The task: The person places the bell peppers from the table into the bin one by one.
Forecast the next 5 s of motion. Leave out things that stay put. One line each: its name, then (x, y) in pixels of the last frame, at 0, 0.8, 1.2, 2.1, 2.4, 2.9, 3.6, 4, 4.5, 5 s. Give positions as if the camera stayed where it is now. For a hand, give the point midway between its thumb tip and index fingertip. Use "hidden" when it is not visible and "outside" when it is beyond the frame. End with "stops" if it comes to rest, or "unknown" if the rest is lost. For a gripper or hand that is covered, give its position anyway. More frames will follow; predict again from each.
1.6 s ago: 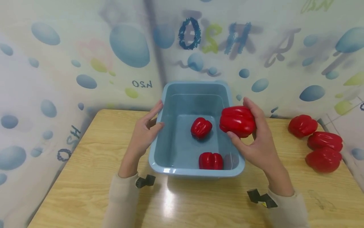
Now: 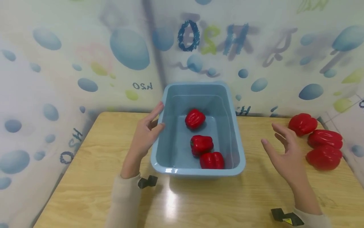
red bell pepper: (324, 157) (324, 157) (324, 157) (324, 157) (324, 157) (325, 156) (316, 148) (309, 146) (299, 140) (289, 130)
right hand: (264, 133) (295, 149) (310, 163) (331, 165) (327, 164) (325, 154) (312, 144) (306, 141) (296, 135) (284, 125)

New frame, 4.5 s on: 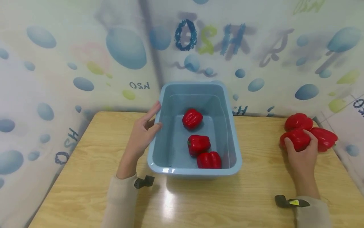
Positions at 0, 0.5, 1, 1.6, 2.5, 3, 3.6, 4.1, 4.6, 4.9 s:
red bell pepper: (295, 140) (284, 130) (270, 127) (253, 127) (249, 121) (244, 120) (240, 121) (237, 122) (220, 126) (206, 117)
right hand: (292, 135) (280, 125) (263, 123) (247, 124) (241, 117) (237, 118) (233, 119) (230, 119) (228, 119) (231, 118)

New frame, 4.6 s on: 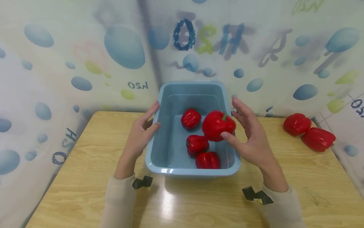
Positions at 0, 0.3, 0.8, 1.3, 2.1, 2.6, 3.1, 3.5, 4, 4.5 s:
red bell pepper: (218, 126) (204, 117) stops
right hand: (226, 119) (229, 118) (247, 123) (267, 134) (296, 146) (321, 147) (324, 145) (324, 143) (324, 140) (315, 134)

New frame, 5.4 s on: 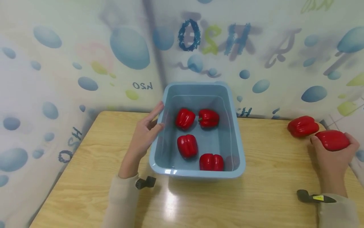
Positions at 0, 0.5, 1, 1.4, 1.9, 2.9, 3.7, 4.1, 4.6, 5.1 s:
red bell pepper: (332, 140) (327, 130) (304, 125) (282, 127) (259, 129) (255, 125) (253, 124) (251, 121) (249, 123) (243, 122)
right hand: (328, 136) (323, 126) (297, 120) (275, 124) (252, 127) (249, 122) (247, 122) (245, 120) (242, 119) (235, 119)

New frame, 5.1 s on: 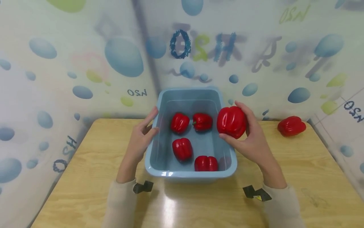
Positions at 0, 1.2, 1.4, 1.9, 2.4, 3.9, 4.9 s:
red bell pepper: (231, 122) (200, 137) stops
right hand: (226, 121) (221, 123) (223, 123) (247, 122) (268, 131) (295, 127) (289, 117)

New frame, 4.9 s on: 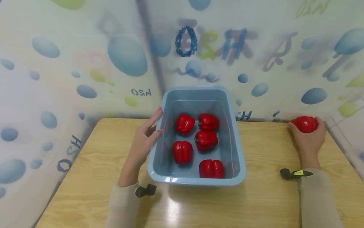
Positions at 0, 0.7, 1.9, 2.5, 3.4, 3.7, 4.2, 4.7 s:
red bell pepper: (304, 125) (306, 127) (284, 126) (273, 125) (253, 122) (253, 123) (251, 121) (247, 119)
right hand: (302, 119) (303, 122) (277, 121) (266, 120) (247, 118) (246, 120) (243, 117) (240, 116)

